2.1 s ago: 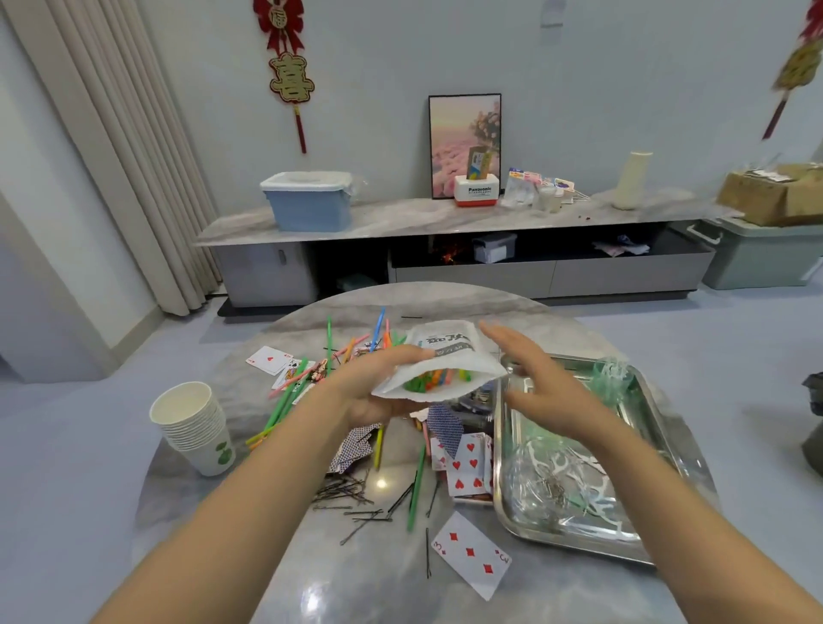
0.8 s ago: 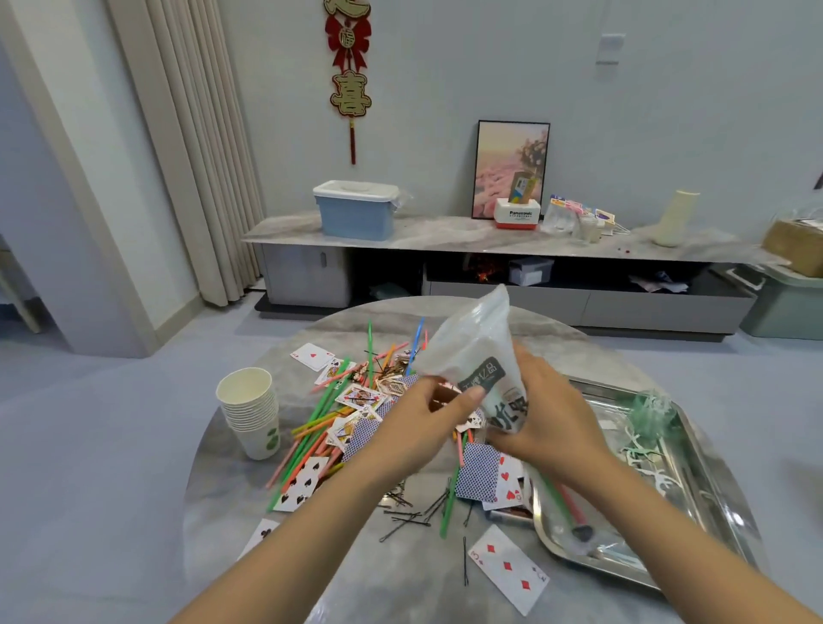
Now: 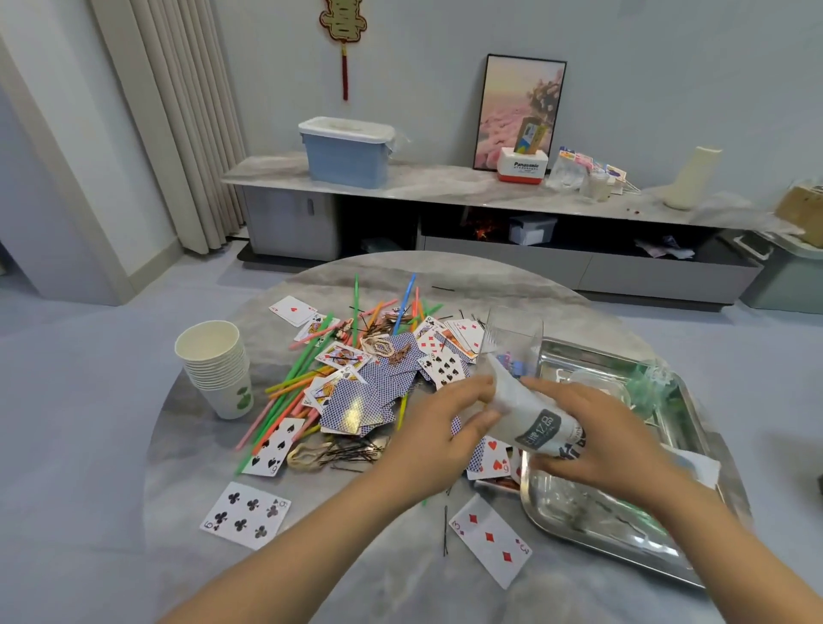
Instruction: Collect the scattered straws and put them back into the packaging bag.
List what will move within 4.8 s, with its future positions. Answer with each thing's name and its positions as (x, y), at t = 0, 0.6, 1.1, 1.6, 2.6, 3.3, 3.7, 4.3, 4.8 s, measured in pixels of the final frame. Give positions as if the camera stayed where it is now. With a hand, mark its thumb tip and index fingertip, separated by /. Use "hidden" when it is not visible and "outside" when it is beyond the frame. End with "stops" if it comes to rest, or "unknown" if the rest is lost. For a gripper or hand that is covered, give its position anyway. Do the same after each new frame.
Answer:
white plastic straw packaging bag: (566, 435) (616, 433) (616, 429) (611, 429) (603, 437) stops
bunch of colorful straws: hidden (433, 417) (429, 407) (420, 403) (383, 471) (394, 474) (396, 452) (368, 504) (382, 519)
left hand: (499, 408)/(504, 394) (447, 427)/(447, 432) (462, 392)/(435, 393) (428, 402)/(423, 413) (415, 424)/(401, 408) (425, 431)/(400, 433) (404, 419)/(401, 417) (395, 461)/(397, 476) (414, 474)/(405, 473)
right hand: (526, 469)/(518, 375) (564, 442)/(552, 380) (562, 431)/(553, 379) (562, 426)/(555, 376) (551, 440)/(541, 394) (548, 437)/(542, 391) (548, 434)/(540, 390) (547, 439)/(543, 404) (544, 446)/(534, 397)

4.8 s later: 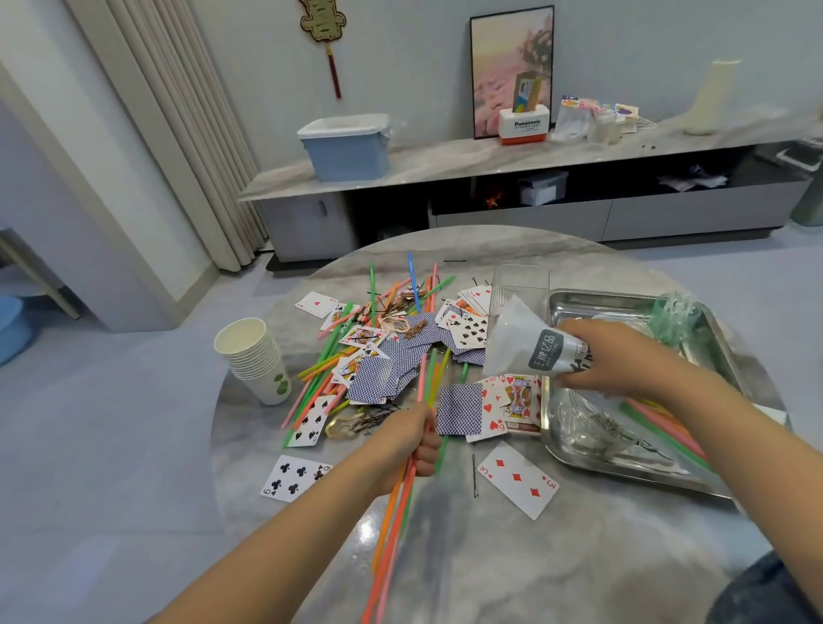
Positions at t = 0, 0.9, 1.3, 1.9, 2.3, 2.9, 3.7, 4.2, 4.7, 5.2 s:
white plastic straw packaging bag: (604, 368) (596, 369) (596, 374) (586, 382) (599, 385) (577, 391) (577, 382) (579, 380) (582, 375) (556, 372)
bunch of colorful straws: (409, 466) (386, 313) (395, 372) (372, 354) (357, 325) (375, 327) (416, 324) (444, 326) (476, 341) hidden
left hand: (434, 425)/(424, 423) (406, 284)/(410, 305) (411, 302)/(404, 290) (359, 297)/(364, 327) (320, 276)/(320, 301) (345, 284)/(344, 309) (394, 285)/(416, 318) (441, 290)/(444, 294) (465, 300)/(481, 301) (412, 313)/(426, 315)
right hand: (552, 382)/(539, 339) (542, 378)/(531, 334) (540, 382)/(528, 339) (531, 393)/(513, 326) (549, 404)/(531, 333) (519, 407)/(503, 336) (520, 393)/(513, 325) (514, 395)/(509, 327) (514, 387)/(513, 324) (489, 380)/(488, 317)

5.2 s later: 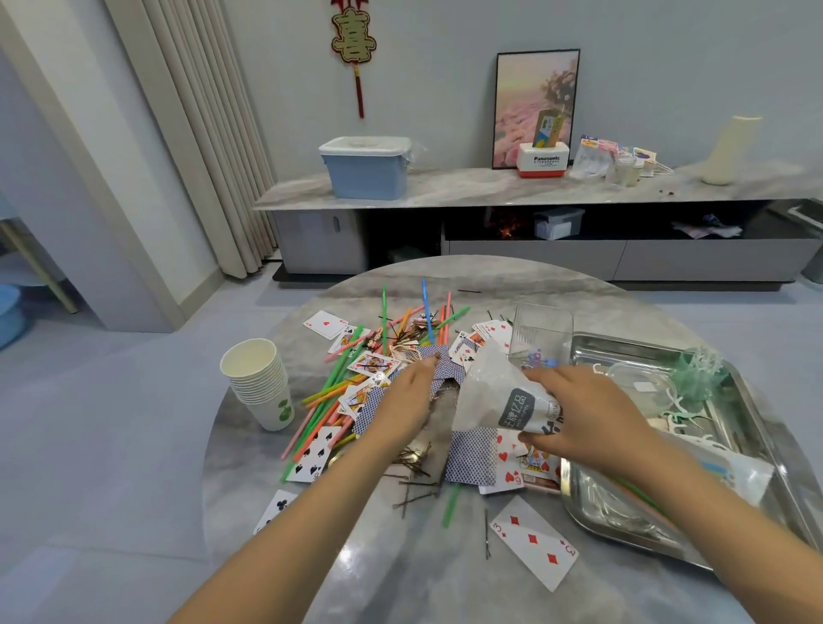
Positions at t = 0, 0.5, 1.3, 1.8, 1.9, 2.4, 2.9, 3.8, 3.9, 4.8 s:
white plastic straw packaging bag: (585, 431) (519, 411) (526, 413) (567, 422) (572, 427) (597, 430) (607, 423) (604, 432) (603, 433) (595, 448)
bunch of green, orange and pink straws: (324, 401) (329, 380) (353, 405) (343, 456) (336, 474) (392, 490) (418, 424) (400, 435) (401, 438) (336, 371)
left hand: (432, 352)/(444, 352) (342, 393)/(326, 376) (366, 393)/(368, 409) (365, 451)/(363, 457) (363, 462)/(359, 465) (433, 447)/(446, 456) (440, 411)/(431, 423) (431, 390)/(416, 403) (430, 396)/(417, 417) (313, 313)/(319, 344)
right hand: (511, 433)/(512, 362) (450, 416)/(452, 355) (456, 415)/(456, 357) (488, 433)/(487, 369) (490, 432)/(489, 368) (511, 428)/(513, 363) (527, 415)/(531, 356) (522, 430)/(520, 364) (523, 430)/(519, 366) (538, 463)/(515, 393)

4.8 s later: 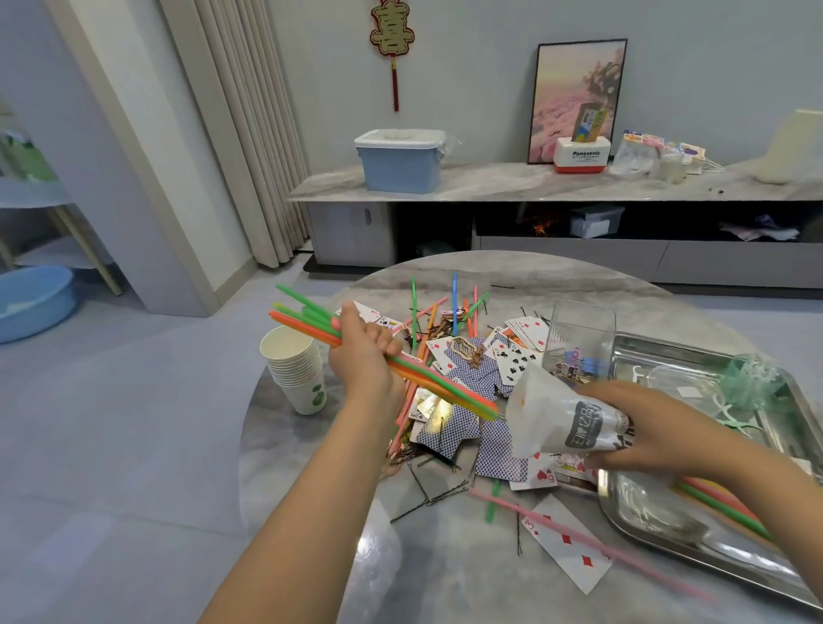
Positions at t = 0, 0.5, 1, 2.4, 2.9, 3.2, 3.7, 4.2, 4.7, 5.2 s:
white plastic straw packaging bag: (643, 453) (629, 453) (629, 454) (604, 463) (608, 441) (620, 426) (622, 438) stops
bunch of green, orange and pink straws: (383, 358) (414, 364) (408, 366) (422, 358) (441, 364) (467, 355) (482, 360) (481, 366) (481, 365) (502, 372)
left hand: (355, 301)/(361, 332) (374, 313)/(379, 342) (366, 305)/(376, 338) (382, 299)/(404, 331) (423, 315)/(442, 350) (505, 332)/(512, 345) (440, 313)/(462, 299) (441, 322)/(458, 308) (417, 310)/(425, 299) (500, 313)/(519, 323)
right hand: (579, 464)/(557, 391) (563, 467)/(541, 385) (571, 470)/(537, 396) (542, 486)/(508, 396) (542, 464)/(521, 369) (550, 436)/(547, 347) (549, 442)/(544, 353) (555, 445)/(548, 357) (557, 446)/(549, 357) (549, 438)/(549, 352)

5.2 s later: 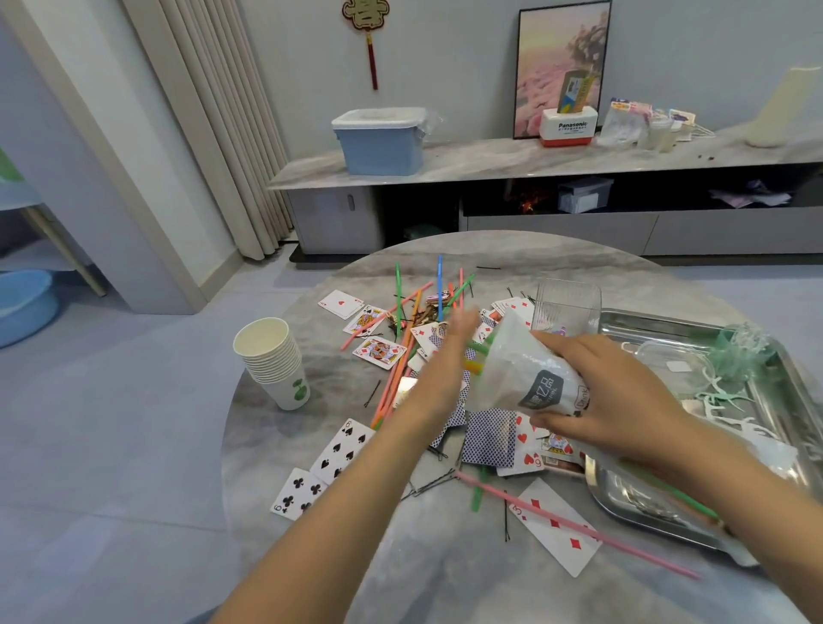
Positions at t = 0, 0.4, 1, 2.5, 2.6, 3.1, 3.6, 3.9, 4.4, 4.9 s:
white plastic straw packaging bag: (604, 418) (626, 411) (645, 422) (621, 423) (640, 412) (674, 390) (645, 411) (611, 439) (604, 439) (603, 428)
pair of pink and green straws: (561, 520) (561, 520) (558, 509) (396, 387) (417, 372) (480, 389) (473, 403) (461, 415) (458, 432) hidden
left hand: (472, 296)/(496, 305) (466, 334)/(481, 337) (489, 478)/(485, 471) (346, 429)/(359, 448) (367, 418)/(379, 437) (407, 398)/(421, 418) (420, 396)/(428, 405) (454, 387)/(468, 383) (464, 339)/(485, 337) (442, 325)/(475, 330)
right hand: (530, 423)/(529, 334) (537, 404)/(546, 312) (553, 417)/(551, 330) (551, 442)/(531, 350) (565, 434)/(547, 341) (601, 411)/(585, 322) (564, 432)/(544, 340) (528, 468)/(496, 380) (511, 450)/(493, 359) (509, 435)/(502, 346)

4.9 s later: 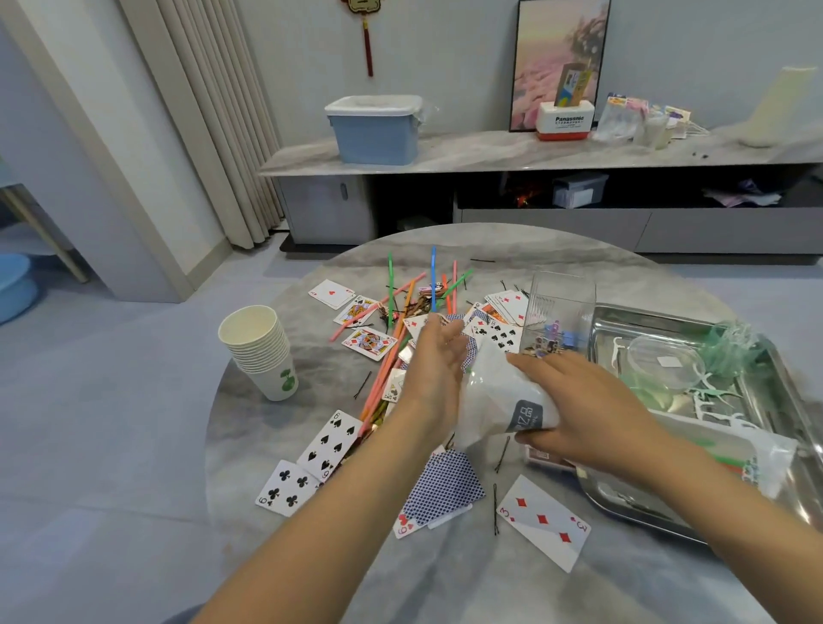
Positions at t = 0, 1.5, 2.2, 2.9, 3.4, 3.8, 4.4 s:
white plastic straw packaging bag: (598, 422) (597, 421) (598, 418) (595, 420) (603, 424) (605, 429) (617, 436)
bunch of orange, yellow, pink and purple straws: (385, 368) (394, 348) (389, 366) (393, 382) (397, 381) (363, 419) (394, 357)
left hand: (436, 315)/(469, 322) (450, 394)/(429, 367) (458, 382)/(414, 364) (405, 385)/(389, 387) (403, 382)/(402, 395) (385, 428)/(379, 424) (415, 385)/(411, 377)

